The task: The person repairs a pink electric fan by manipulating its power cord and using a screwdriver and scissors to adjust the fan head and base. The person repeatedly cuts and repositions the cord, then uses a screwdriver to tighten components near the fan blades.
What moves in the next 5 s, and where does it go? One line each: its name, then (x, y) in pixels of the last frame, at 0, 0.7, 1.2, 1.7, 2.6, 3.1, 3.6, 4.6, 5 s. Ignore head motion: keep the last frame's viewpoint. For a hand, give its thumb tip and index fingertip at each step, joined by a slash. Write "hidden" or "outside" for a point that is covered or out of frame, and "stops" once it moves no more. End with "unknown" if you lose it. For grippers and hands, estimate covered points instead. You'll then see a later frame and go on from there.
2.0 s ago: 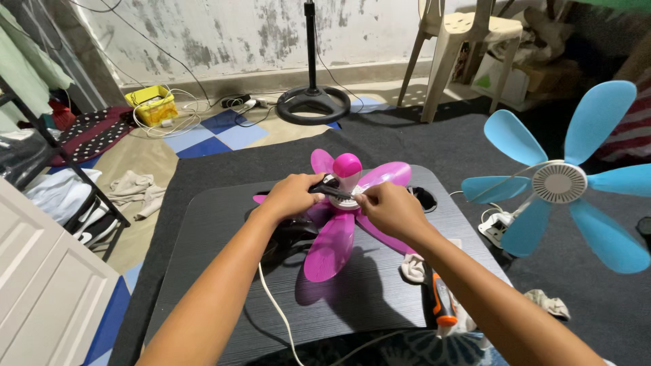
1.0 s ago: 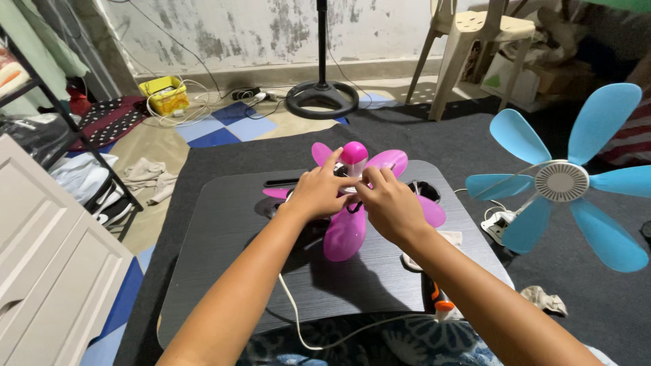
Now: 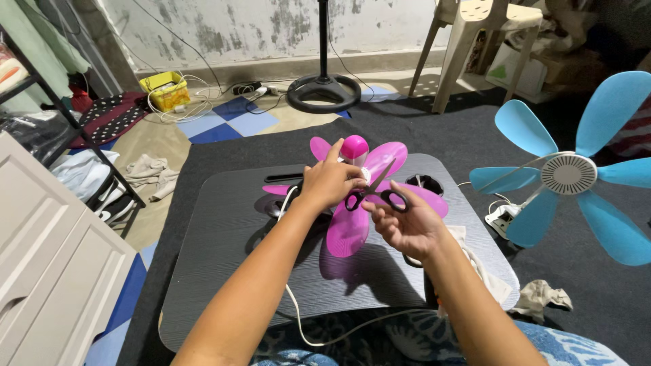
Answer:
pink electric fan: (353, 183) (358, 186) (363, 190) stops
left hand: (365, 185)/(364, 175) (343, 184)/(334, 173) (344, 188)/(340, 169) (346, 186)/(341, 173) (345, 181)/(343, 175) (345, 179)/(344, 160) (346, 179)/(344, 161) stops
right hand: (395, 182)/(370, 204) (380, 198)/(377, 200) (388, 177)/(391, 202) (378, 186)/(401, 178) (385, 196)/(395, 178) (379, 193)/(390, 180) (374, 201)/(373, 183) (389, 201)/(384, 194) (384, 199)/(392, 202)

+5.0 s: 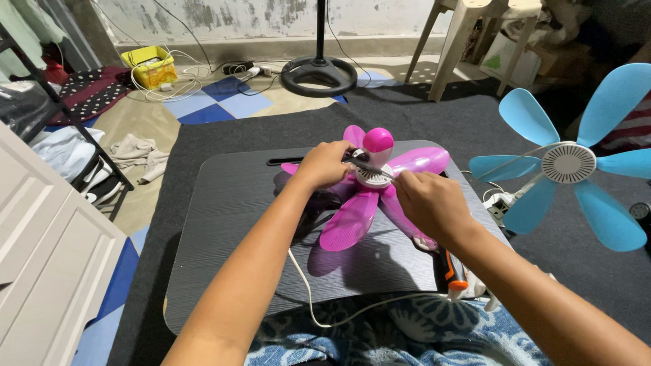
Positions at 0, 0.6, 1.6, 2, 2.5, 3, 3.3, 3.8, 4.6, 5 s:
right hand: (397, 185)/(405, 189) (390, 184)/(396, 185) (415, 170)/(413, 160) (407, 177)/(402, 160) (389, 195)/(401, 176) (401, 180)/(402, 182) (405, 181)/(397, 195) (395, 188)/(396, 192) (394, 189)/(394, 194) (387, 188)/(393, 179)

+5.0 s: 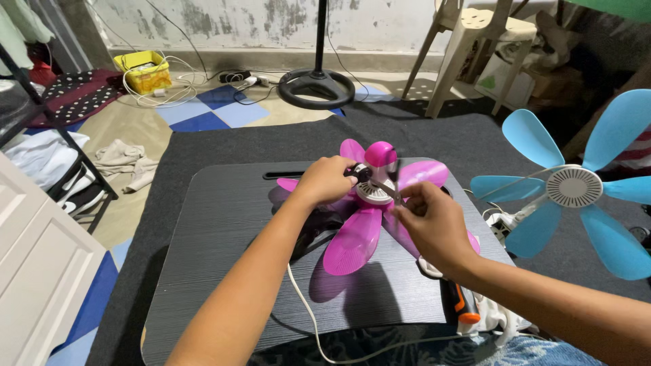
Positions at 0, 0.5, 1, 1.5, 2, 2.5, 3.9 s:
right hand: (396, 210)/(402, 202) (418, 206)/(420, 191) (413, 198)/(424, 198) (414, 211)/(399, 196) (422, 210)/(423, 207) (407, 206)/(409, 218) (416, 216)/(407, 196)

